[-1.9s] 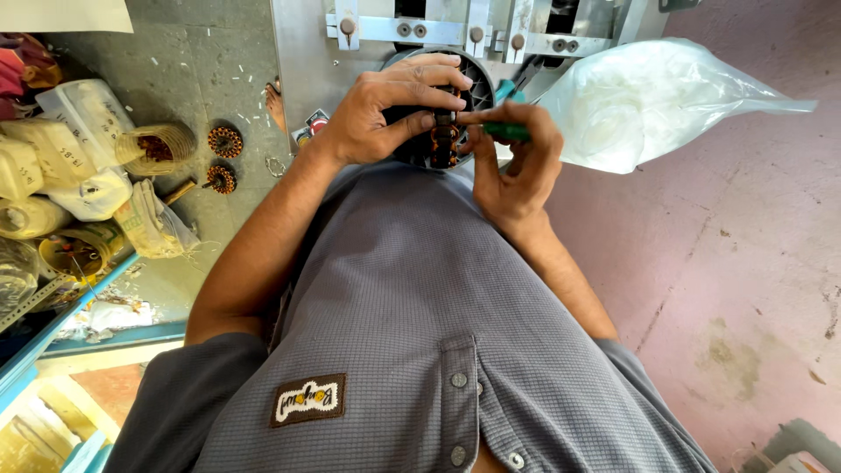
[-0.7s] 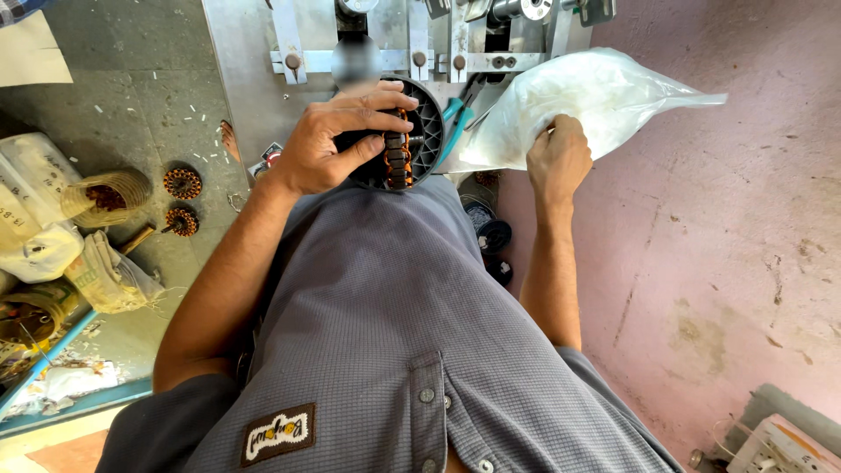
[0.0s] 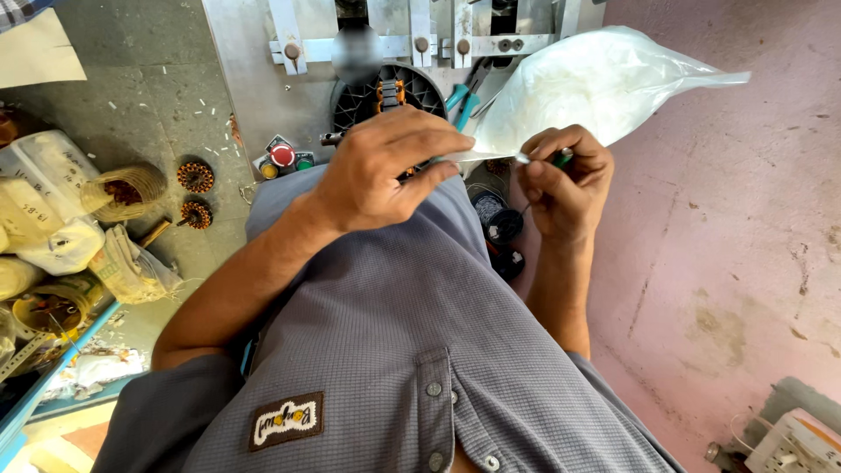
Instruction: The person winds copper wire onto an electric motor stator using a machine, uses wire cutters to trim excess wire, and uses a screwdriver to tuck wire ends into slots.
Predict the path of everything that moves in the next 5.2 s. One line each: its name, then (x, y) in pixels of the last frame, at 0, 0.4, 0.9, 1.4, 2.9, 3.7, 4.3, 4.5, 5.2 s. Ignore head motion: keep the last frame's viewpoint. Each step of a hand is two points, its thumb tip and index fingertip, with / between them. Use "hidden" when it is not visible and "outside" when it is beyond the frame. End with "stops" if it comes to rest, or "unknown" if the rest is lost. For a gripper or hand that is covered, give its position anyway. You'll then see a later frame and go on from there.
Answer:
copper-wound motor stator: (392, 116) (392, 116) (392, 116) (392, 116) (394, 137) (395, 141) (394, 143) (394, 143) (406, 133)
green-handled screwdriver: (559, 160) (489, 172) (457, 186) (445, 180) (445, 174) (464, 124) (452, 103) (453, 102) (499, 99)
small white insulation strip: (522, 158) (442, 173) (407, 176) (409, 169) (406, 141) (411, 141) (409, 151) (409, 151) hidden
left hand: (456, 170)/(461, 147) (435, 182)/(431, 169) (403, 181)/(396, 177) (399, 166)/(400, 161) (392, 136)/(411, 120) (390, 153)/(404, 122) (390, 158)/(402, 118) (391, 156)/(403, 117) (416, 147)/(436, 108)
right hand: (530, 160)/(540, 154) (455, 177)/(461, 169) (417, 179)/(421, 171) (418, 164)/(422, 159) (413, 146)/(416, 146) (419, 143)/(420, 131) (408, 141)/(420, 124) (408, 139)/(418, 123) (498, 88)/(520, 56)

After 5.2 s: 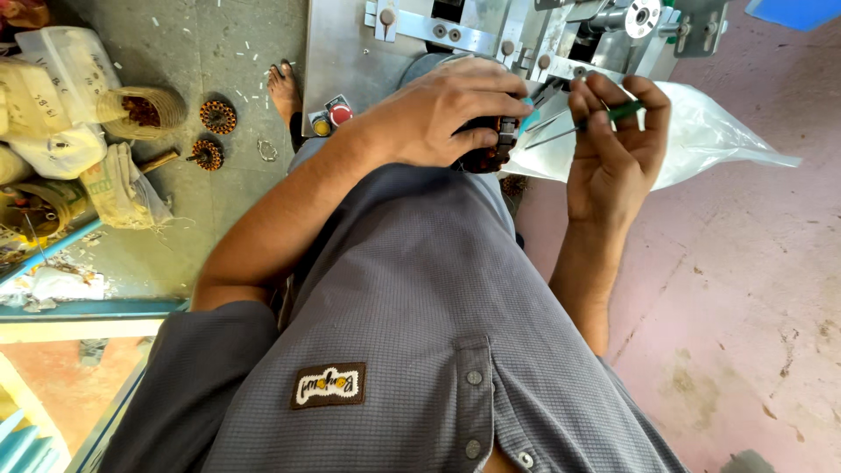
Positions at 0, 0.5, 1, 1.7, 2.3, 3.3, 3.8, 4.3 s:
copper-wound motor stator: (489, 131) (496, 140) (493, 139) (474, 138) (471, 134) (477, 127) (473, 135) (476, 139)
green-handled screwdriver: (591, 122) (579, 161) (554, 162) (577, 145) (521, 100) (526, 177) (520, 160) (546, 137)
left hand: (493, 148)/(527, 116) (505, 176)/(530, 137) (497, 175)/(523, 140) (462, 174)/(504, 127) (470, 187)/(490, 72) (458, 140)/(493, 77) (468, 147)/(491, 119) (472, 138)/(494, 120)
right hand: (596, 111)/(624, 88) (546, 148)/(609, 146) (528, 150)/(584, 143) (530, 140)/(549, 129) (478, 131)/(489, 117) (505, 168)/(552, 179) (503, 151)/(525, 158) (520, 128)/(561, 123)

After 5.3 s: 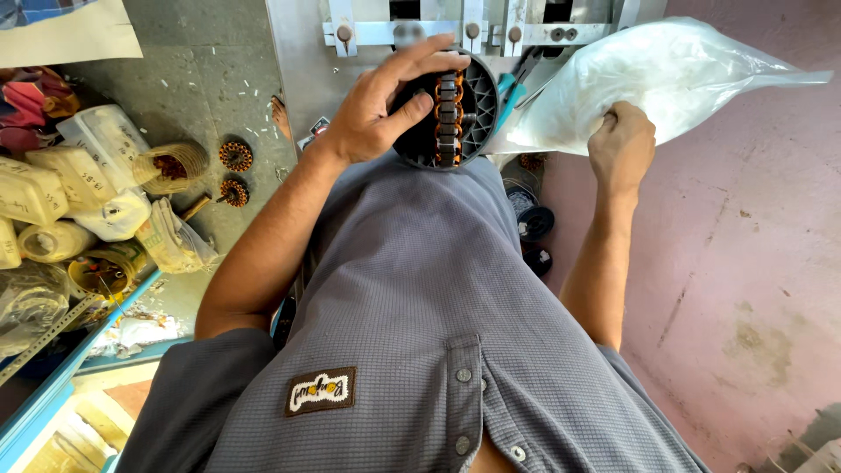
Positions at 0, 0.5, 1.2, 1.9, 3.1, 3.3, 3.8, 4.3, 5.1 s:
green-handled screwdriver: (609, 159) (635, 174) (641, 160) (647, 144) (513, 165) (530, 172) (504, 173) (495, 165) (490, 131)
small white insulation strip: hidden hidden hidden hidden (475, 150) (476, 147) (464, 138) (459, 128) (455, 123)
left hand: (434, 102)/(449, 40) (441, 100)/(458, 54) (440, 104)/(459, 71) (491, 136)/(508, 119) (462, 144)/(467, 140) (468, 151)/(469, 134) (456, 136)/(457, 127) (437, 136)/(460, 104) (439, 125)/(458, 99)
right hand: (610, 118)/(606, 114) (607, 115)/(605, 110) (607, 116)/(606, 107) (617, 120)/(624, 117) (481, 144)/(491, 141) (488, 146)/(494, 137) (470, 135)/(478, 132) (464, 136)/(474, 132) (460, 124)/(464, 117)

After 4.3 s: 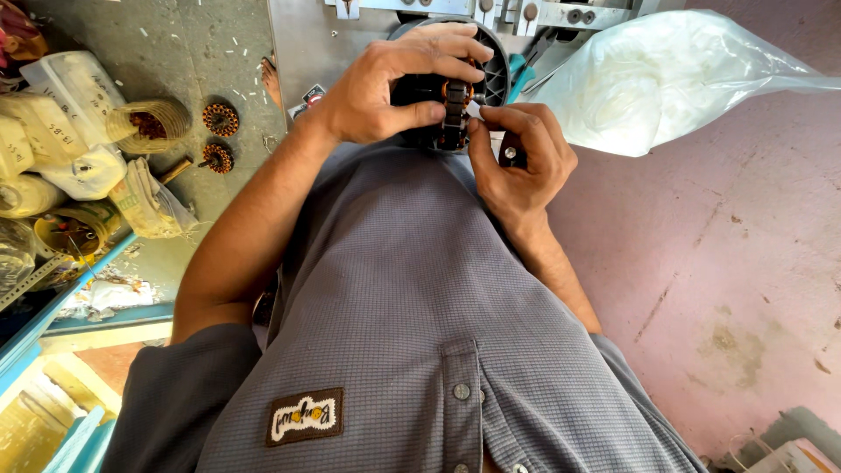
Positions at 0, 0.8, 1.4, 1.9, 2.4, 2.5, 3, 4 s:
green-handled screwdriver: (510, 152) (506, 114) (528, 94) (517, 79) (576, 108) (564, 111) (534, 141) (551, 97)
small white insulation strip: (473, 109) (468, 103) (471, 108) (458, 121) hidden hidden hidden hidden
left hand: (448, 117)/(475, 82) (451, 105)/(474, 76) (447, 127)/(477, 70) (448, 128)/(475, 65) (475, 151)/(498, 41) (479, 150)/(499, 44) (453, 116)/(483, 31) (462, 102)/(487, 81)
right hand: (477, 118)/(490, 114) (474, 104)/(479, 97) (476, 109)/(485, 97) (473, 107)/(491, 83) (609, 91)/(611, 89) (585, 105)/(602, 102) (508, 135)/(558, 142) (523, 90)/(574, 94)

